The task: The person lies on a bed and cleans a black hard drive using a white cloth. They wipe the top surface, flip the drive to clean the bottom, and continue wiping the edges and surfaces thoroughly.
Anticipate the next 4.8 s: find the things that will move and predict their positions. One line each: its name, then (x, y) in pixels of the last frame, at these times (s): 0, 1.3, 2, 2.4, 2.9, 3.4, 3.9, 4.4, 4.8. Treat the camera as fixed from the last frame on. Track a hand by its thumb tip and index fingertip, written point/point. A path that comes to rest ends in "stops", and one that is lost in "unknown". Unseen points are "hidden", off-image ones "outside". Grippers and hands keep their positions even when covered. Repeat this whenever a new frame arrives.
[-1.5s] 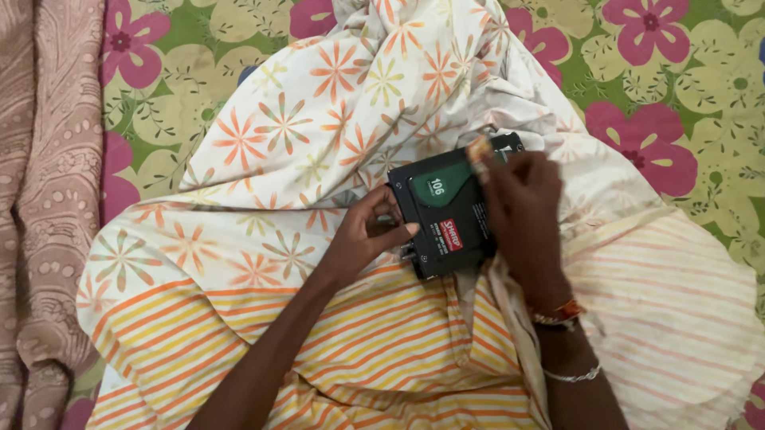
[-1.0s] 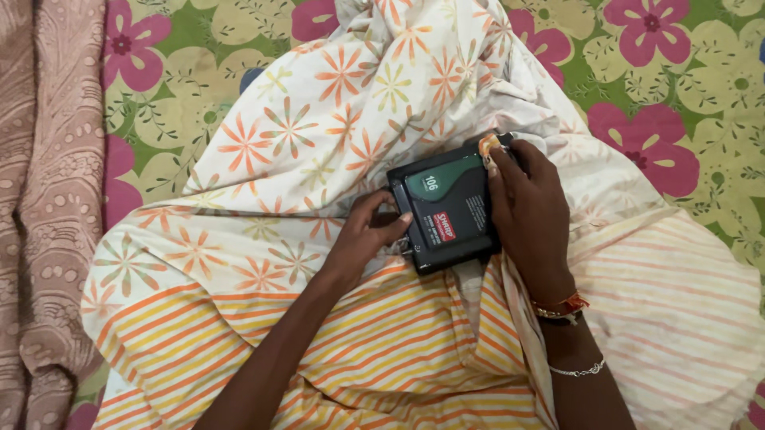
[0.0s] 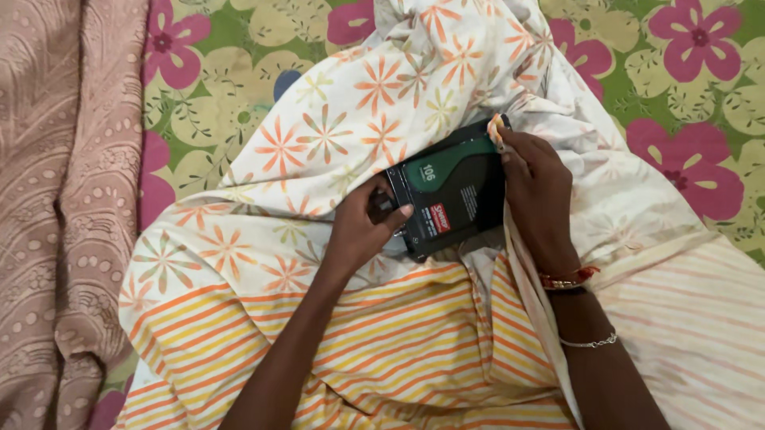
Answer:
black box-shaped drive: (452, 191) (474, 187) stops
white floral and striped cloth: (497, 131) (481, 133) (417, 168) (434, 158) (463, 145) (492, 132) (480, 143) (423, 221) (512, 229)
left hand: (408, 209)/(394, 200) (374, 120)/(366, 100) (394, 134)/(404, 113) (390, 132)/(399, 123) (389, 135)/(398, 123) (388, 135)/(397, 123) (403, 147)/(402, 136) (405, 152)/(399, 148) (408, 155)/(382, 167)
right hand: (508, 158)/(503, 131) (477, 157)/(481, 136) (424, 198)/(424, 175) (441, 193)/(429, 161) (461, 165)/(454, 136) (488, 164)/(482, 144) (479, 165)/(477, 151) (430, 243)/(420, 214) (513, 219)/(515, 215)

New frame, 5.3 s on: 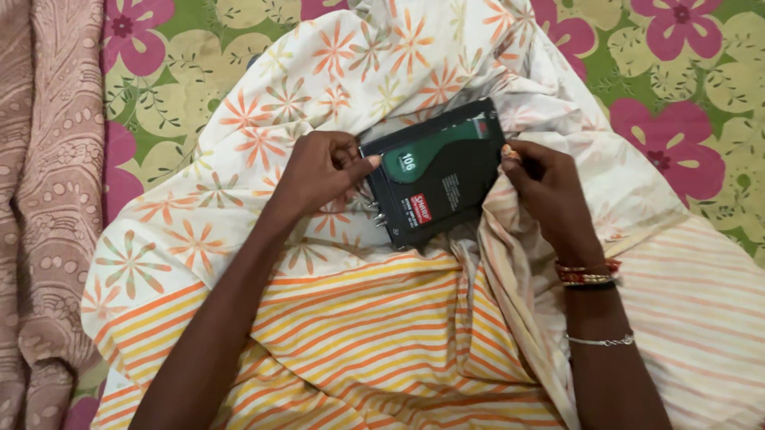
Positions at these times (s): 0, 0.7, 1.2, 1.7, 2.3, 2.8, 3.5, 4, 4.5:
black box-shaped drive: (433, 172) (451, 168) (447, 176) (455, 187) (467, 218) (443, 180) (429, 170) (436, 177) (423, 173)
white floral and striped cloth: (502, 197) (502, 207) (503, 213) (512, 217) (519, 271) (502, 259) (514, 144) (521, 142) (569, 183)
left hand: (375, 161)/(352, 177) (391, 220)/(362, 218) (356, 178)/(354, 175) (368, 192)/(369, 240) (391, 232)/(398, 235) (390, 251)/(359, 166) (396, 187)/(351, 158) (400, 194)/(366, 169) (389, 190)/(355, 173)
right hand: (502, 162)/(499, 150) (515, 186)/(513, 177) (516, 186)/(519, 179) (529, 196)/(516, 179) (547, 206)/(530, 207) (514, 180)/(498, 172) (520, 150)/(528, 143) (531, 146)/(528, 138) (640, 123)/(625, 113)

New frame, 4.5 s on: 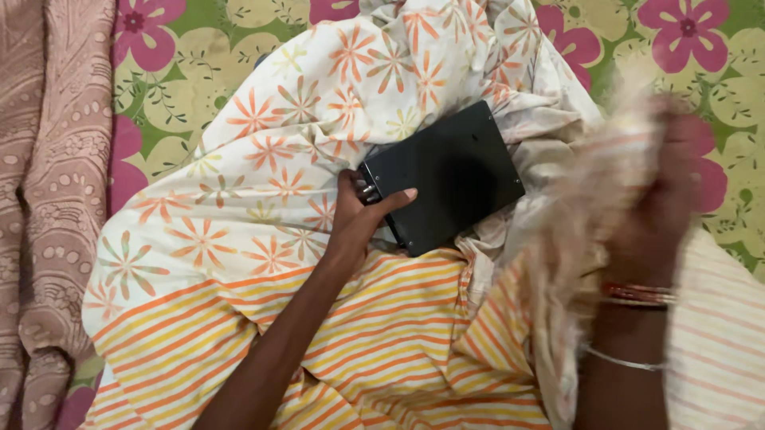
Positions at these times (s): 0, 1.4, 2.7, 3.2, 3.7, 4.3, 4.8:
black box-shaped drive: (445, 178) (468, 176) (464, 173) (457, 168) (450, 174) stops
white floral and striped cloth: (592, 191) (382, 173) (385, 164) (388, 182) (409, 218) (429, 209) (413, 218)
left hand: (408, 194)/(373, 175) (375, 157)/(374, 164) (371, 141)/(372, 160) (374, 138)/(374, 162) (369, 138)/(372, 160) stops
right hand: (668, 134)/(653, 123) (388, 218)/(384, 174) (398, 207)/(377, 171) (404, 223)/(386, 200) (423, 253)/(412, 245) (422, 240)/(418, 236) (413, 251)/(406, 244)

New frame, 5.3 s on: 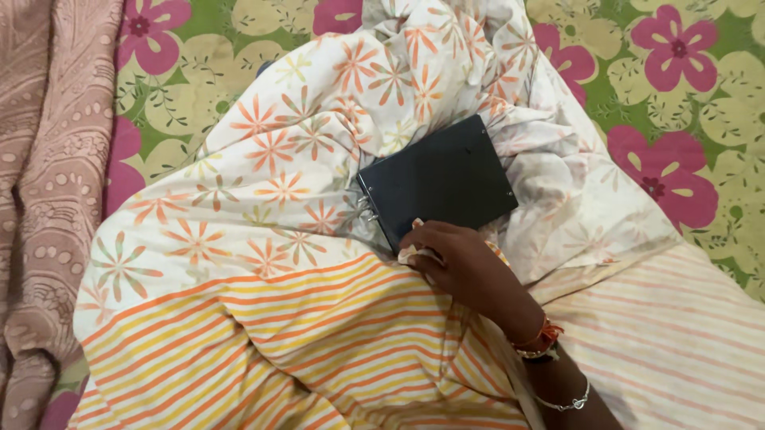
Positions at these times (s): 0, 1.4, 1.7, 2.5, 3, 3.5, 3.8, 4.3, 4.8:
white floral and striped cloth: (411, 251) (419, 257) (418, 251) (418, 251) (414, 258) (406, 250) (402, 245) (432, 221) (417, 233)
left hand: (451, 349)/(459, 343) (393, 243)/(362, 227) (406, 294)/(388, 270) (412, 327)/(382, 304) (377, 193)/(362, 220) (377, 181)/(363, 212) (375, 179)/(363, 210) (416, 305)/(400, 277) (399, 330)/(383, 305)
right hand: (412, 259)/(405, 247) (430, 263)/(426, 259) (425, 256)/(423, 250) (420, 257)/(421, 249) (411, 268)/(407, 258) (408, 259)/(404, 250) (408, 253)/(405, 244) (437, 224)/(436, 218) (420, 236)/(422, 231)

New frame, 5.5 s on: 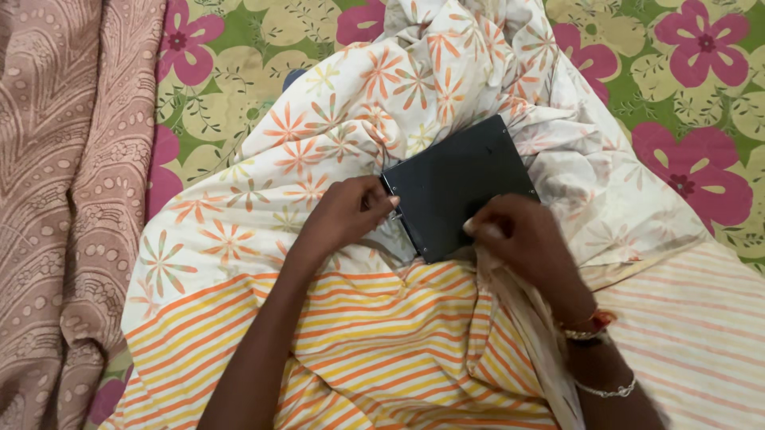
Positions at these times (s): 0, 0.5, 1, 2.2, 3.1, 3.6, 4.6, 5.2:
white floral and striped cloth: (472, 227) (439, 243) (426, 248) (429, 246) (505, 211) (524, 204) stops
right hand: (474, 230)/(475, 226) (447, 247)/(444, 240) (430, 254)/(429, 249) (440, 268)/(428, 250) (513, 211)/(518, 204) (529, 204)/(534, 200) (525, 202)/(532, 199) (522, 202)/(527, 201)

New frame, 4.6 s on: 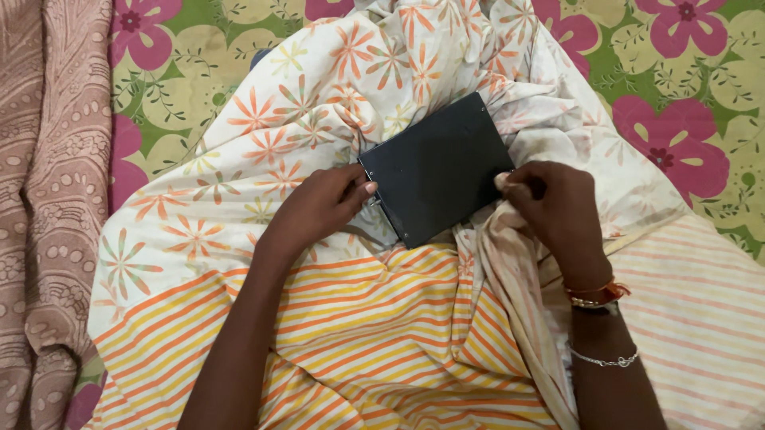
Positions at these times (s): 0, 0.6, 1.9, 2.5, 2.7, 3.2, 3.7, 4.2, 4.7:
white floral and striped cloth: (503, 185) (503, 183) (461, 204) (503, 166) (417, 197) (444, 167) (468, 136) (466, 134) (402, 167)
right hand: (505, 185)/(512, 182) (502, 185)/(507, 184) (459, 206)/(464, 201) (496, 163)/(501, 158) (432, 200)/(430, 192) (452, 182)/(451, 179) (468, 149)/(465, 131) (467, 140)/(465, 128) (406, 178)/(401, 166)

